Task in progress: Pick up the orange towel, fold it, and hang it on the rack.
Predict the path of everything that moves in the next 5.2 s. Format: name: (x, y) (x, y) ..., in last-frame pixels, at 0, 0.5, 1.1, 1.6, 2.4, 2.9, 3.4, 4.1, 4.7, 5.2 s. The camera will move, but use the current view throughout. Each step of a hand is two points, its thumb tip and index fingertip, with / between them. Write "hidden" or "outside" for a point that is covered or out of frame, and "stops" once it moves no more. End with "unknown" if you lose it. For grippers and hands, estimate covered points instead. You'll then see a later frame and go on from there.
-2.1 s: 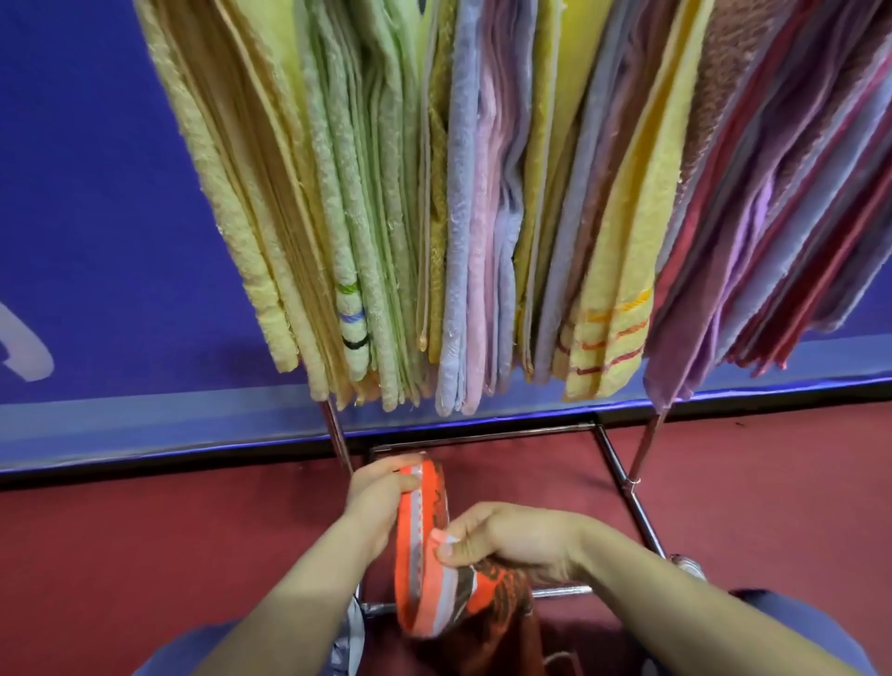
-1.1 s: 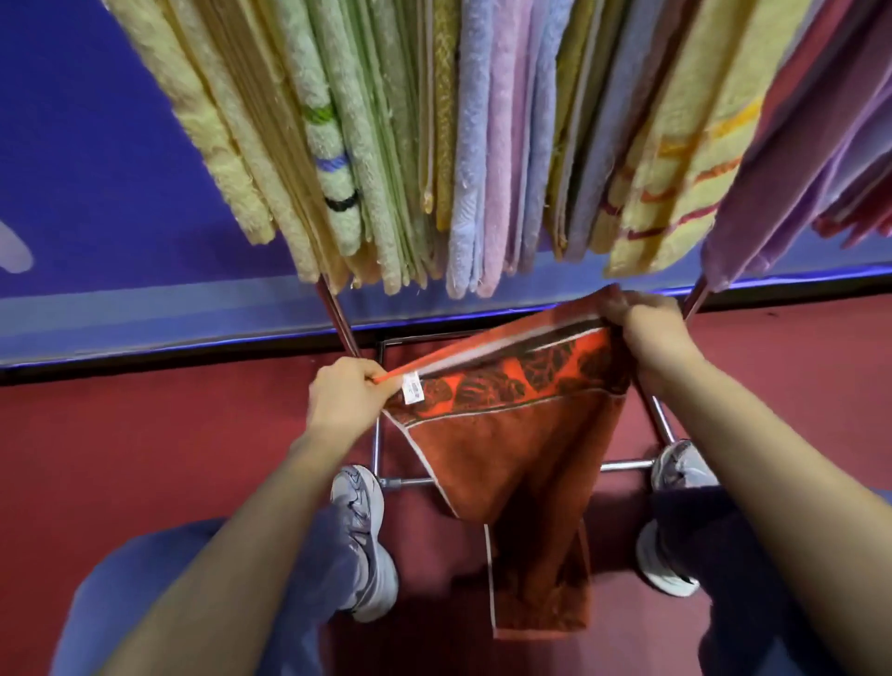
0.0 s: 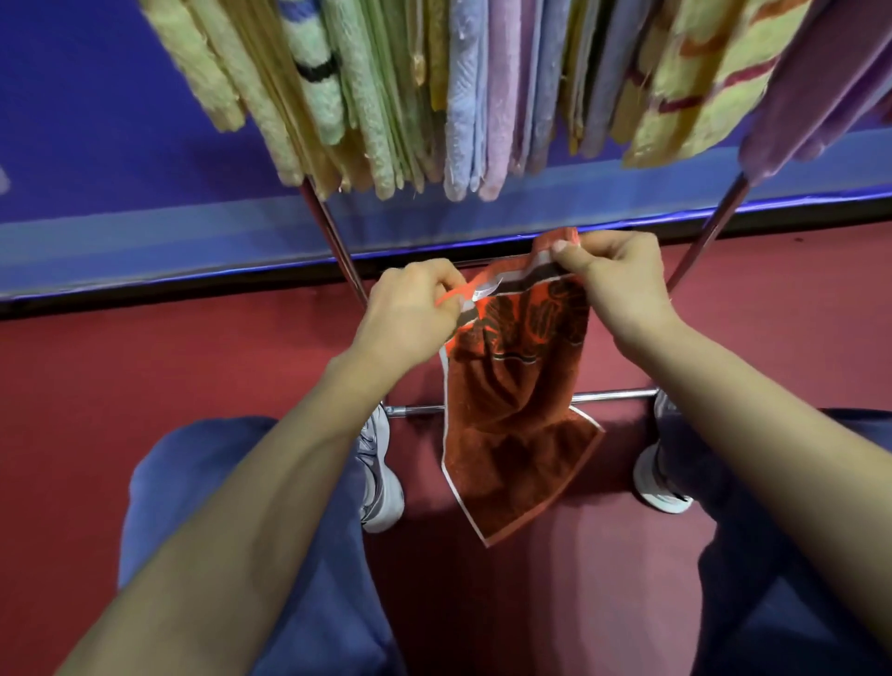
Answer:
orange towel: (513, 390) (514, 386) (507, 407) (502, 413) (498, 419) (503, 423) (499, 426) (503, 416) stops
left hand: (460, 297)/(461, 298) (463, 307)/(475, 303) (461, 287)/(467, 285) (462, 289)/(469, 285) (465, 302)/(474, 295) (476, 324)/(480, 293) (459, 302)/(484, 285) (469, 281)/(480, 278) (475, 275)/(471, 284) (460, 269)/(462, 281)
right hand: (554, 241)/(543, 263) (552, 224)/(556, 252) (493, 284)/(493, 304) (476, 313)/(474, 303) (489, 316)/(468, 311) (476, 320)/(499, 300) (491, 327)/(501, 304) (501, 304)/(502, 288) (488, 309)/(508, 292) (502, 305)/(509, 289)

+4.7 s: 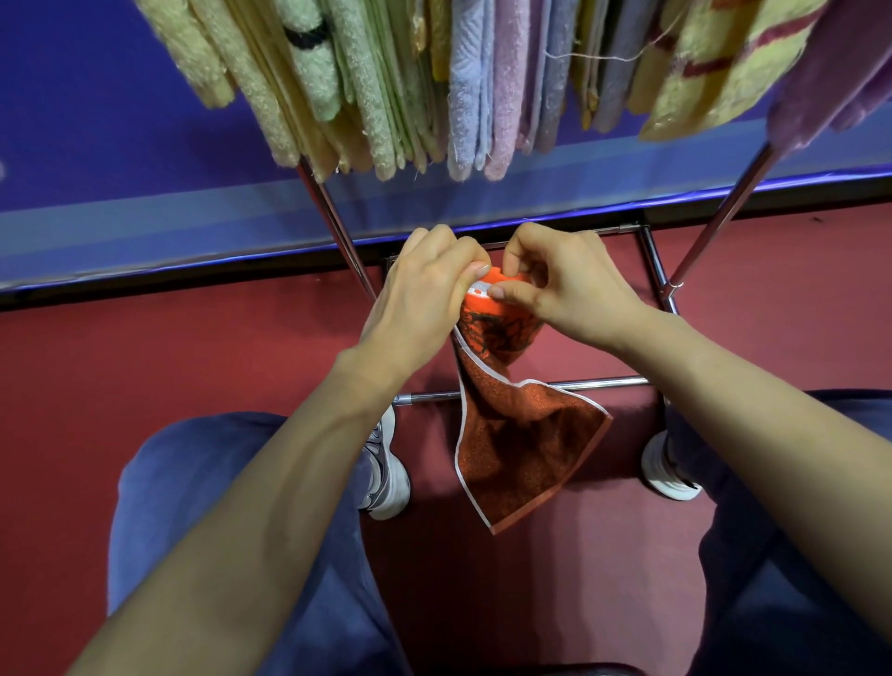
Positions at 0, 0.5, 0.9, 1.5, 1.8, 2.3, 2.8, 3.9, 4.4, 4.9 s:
orange towel: (509, 404) (511, 403) (526, 409) (847, 486) (790, 665) outside (582, 568) (545, 557) (497, 525) (501, 591)
left hand: (480, 260)/(476, 270) (464, 254)/(466, 266) (460, 312)/(460, 296) unknown
right hand: (494, 295)/(515, 277) (508, 291)/(516, 275) (589, 266)/(605, 276) unknown

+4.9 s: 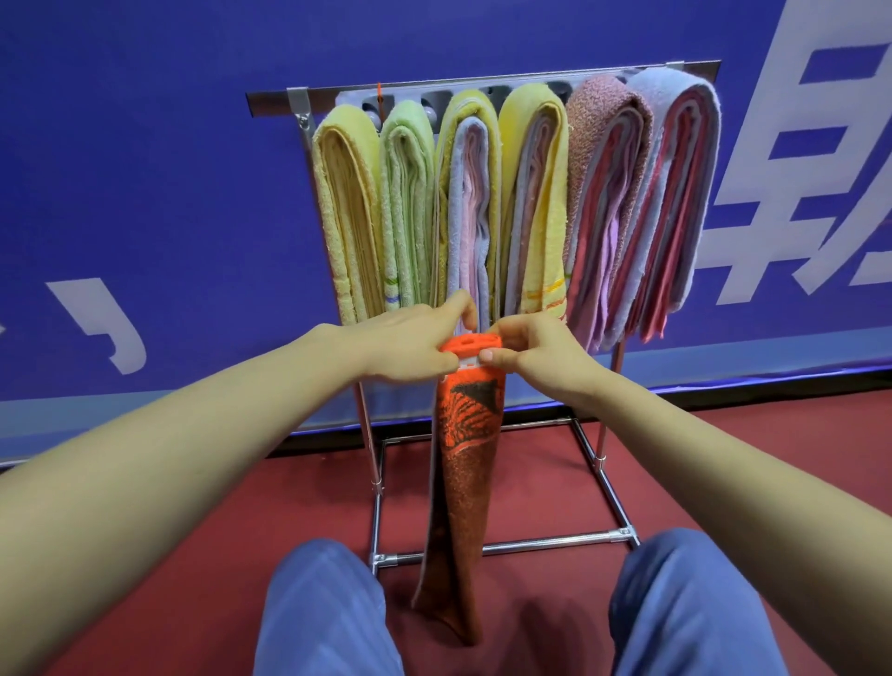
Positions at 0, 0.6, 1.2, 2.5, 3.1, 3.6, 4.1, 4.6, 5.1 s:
orange towel: (466, 481) (499, 454) (496, 401) (547, 439) (527, 301) (523, 248) (475, 250) (457, 249) (462, 236)
left hand: (456, 355)/(470, 326) (476, 312)/(472, 308) (505, 417)/(480, 391) (554, 419)/(543, 418) (514, 271)/(523, 285) (462, 228)/(471, 215) (422, 171)/(410, 133) (439, 208)/(437, 161) (436, 178)/(448, 151)
right hand: (482, 357)/(484, 356) (484, 329)/(482, 303) (490, 264)/(481, 232) (497, 247)/(498, 240) (523, 358)/(545, 268) (523, 202)/(531, 213) (429, 154)/(452, 153) (464, 173)/(451, 155) (466, 157)/(468, 144)

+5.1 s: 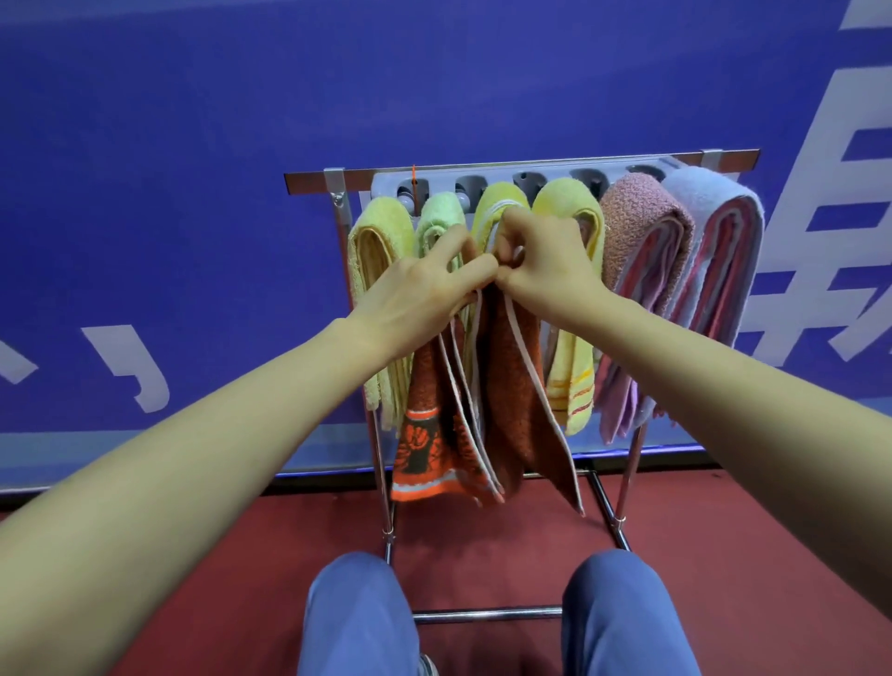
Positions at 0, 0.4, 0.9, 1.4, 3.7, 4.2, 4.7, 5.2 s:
orange towel: (495, 348) (491, 350) (495, 350) (492, 362) (483, 322) (474, 306) (474, 320) (466, 366)
left hand: (471, 287)/(485, 268) (471, 268)/(463, 263) (460, 252)/(458, 240) (469, 251)/(480, 234) unknown
right hand: (502, 269)/(506, 260) (501, 261)/(499, 249) (503, 281)/(502, 255) (473, 332)/(505, 335) (514, 363)/(532, 364) (515, 408)/(523, 415) (523, 462)/(525, 454) (519, 427)/(514, 442)

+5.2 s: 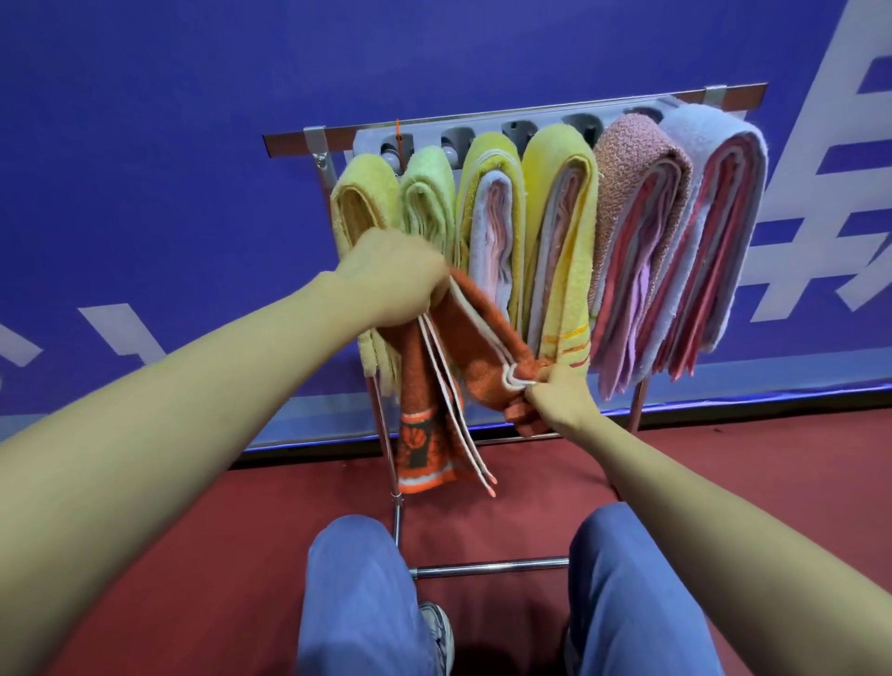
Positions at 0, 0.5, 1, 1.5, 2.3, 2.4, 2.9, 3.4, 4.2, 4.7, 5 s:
orange towel: (460, 328) (473, 427) (467, 435) (487, 446) (474, 457) (470, 458) (462, 453) (456, 426) (491, 429) (526, 412) (498, 402)
left hand: (423, 279)/(434, 289) (484, 386)/(478, 401) (487, 403)/(461, 399) (495, 409)/(475, 418) (480, 391)/(455, 417) (469, 392)/(449, 412) (474, 406)/(448, 419) (468, 414)/(425, 404) (486, 449)/(471, 405) (512, 323)/(497, 316) (505, 323)/(485, 326)
right hand: (516, 387)/(511, 402) (505, 366)/(507, 379) (498, 364)/(510, 379) (497, 378)/(508, 387) (522, 397)/(495, 403) (526, 414)/(490, 408) (488, 405)/(475, 376) (544, 398)/(526, 393) (493, 310)/(489, 284) (510, 315)/(488, 292) (505, 316)/(499, 291)

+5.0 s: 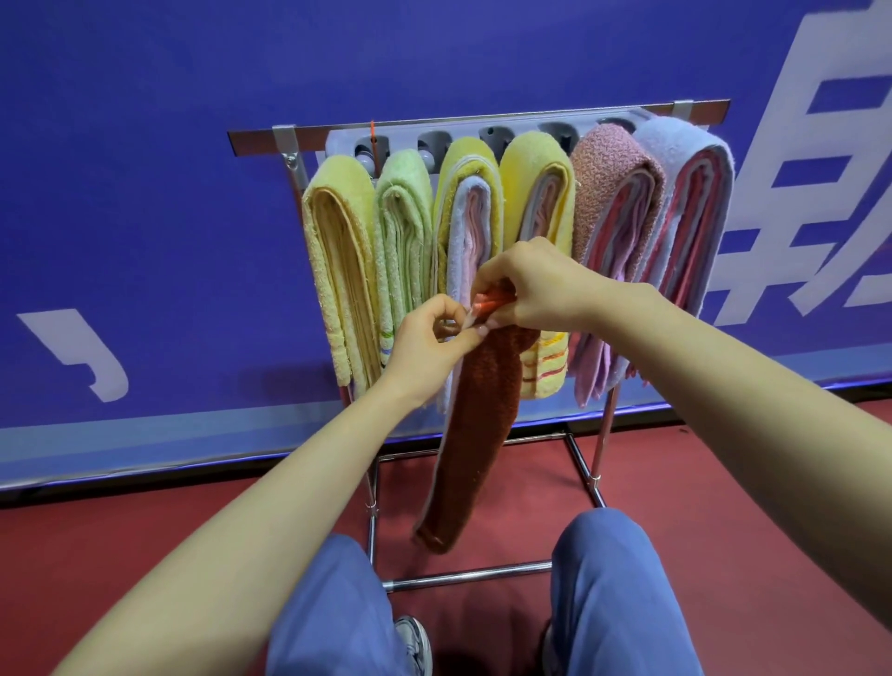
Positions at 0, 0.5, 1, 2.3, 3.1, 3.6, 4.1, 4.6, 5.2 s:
orange towel: (478, 411) (471, 445) (520, 421) (471, 272) (420, 222) (377, 272) (318, 137) (322, 154) (333, 170)
left hand: (485, 331)/(465, 334) (488, 339)/(469, 328) (506, 409)/(501, 397) (418, 362)/(443, 361) (376, 224)/(384, 190) (322, 290)/(341, 255) (266, 135)/(285, 118) (296, 150)/(296, 140) (332, 209)/(323, 180)
right hand: (485, 324)/(478, 298) (492, 303)/(480, 298) (487, 279)/(465, 257) (496, 258)/(485, 244) (470, 255)/(465, 232) (421, 281)/(409, 260) (350, 146)/(354, 137) (350, 146)/(347, 137) (350, 197)/(368, 177)

